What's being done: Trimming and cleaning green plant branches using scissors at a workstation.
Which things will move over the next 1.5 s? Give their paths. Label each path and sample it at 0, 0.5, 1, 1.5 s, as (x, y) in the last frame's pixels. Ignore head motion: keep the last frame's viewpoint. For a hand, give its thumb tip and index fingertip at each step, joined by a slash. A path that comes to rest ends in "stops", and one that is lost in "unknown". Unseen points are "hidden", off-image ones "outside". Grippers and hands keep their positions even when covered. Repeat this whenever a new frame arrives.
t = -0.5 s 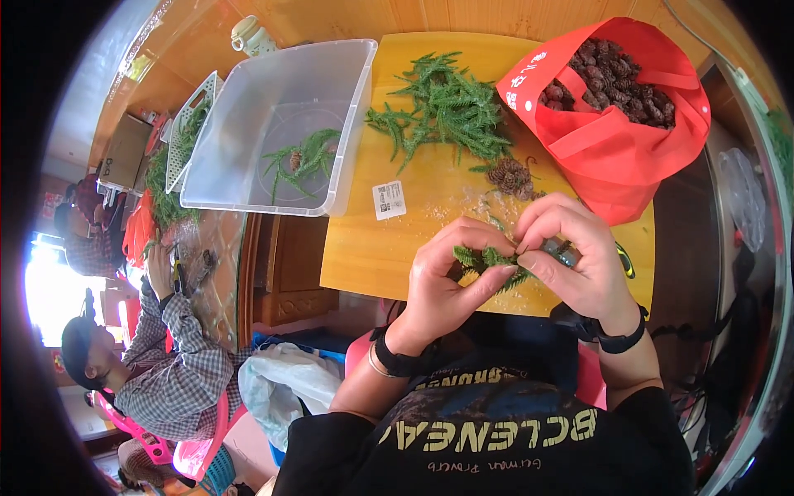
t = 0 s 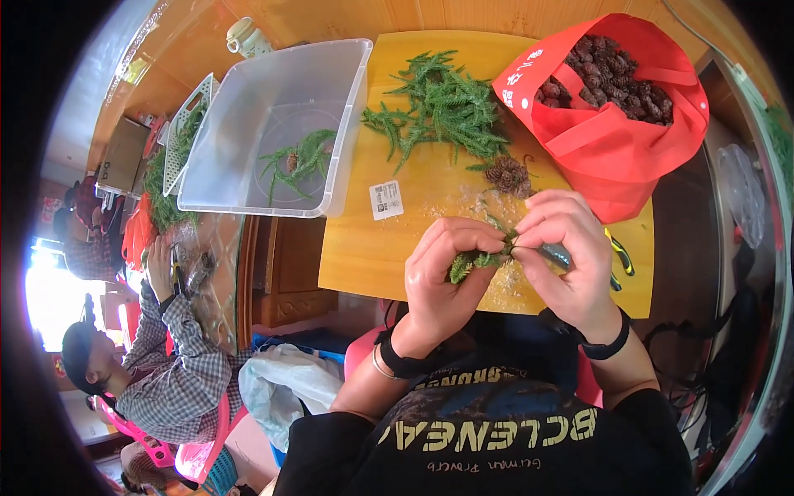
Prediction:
right hand: (516, 250)/(532, 243) (521, 251)/(537, 243) (524, 258)/(531, 251) (526, 269)/(528, 246)

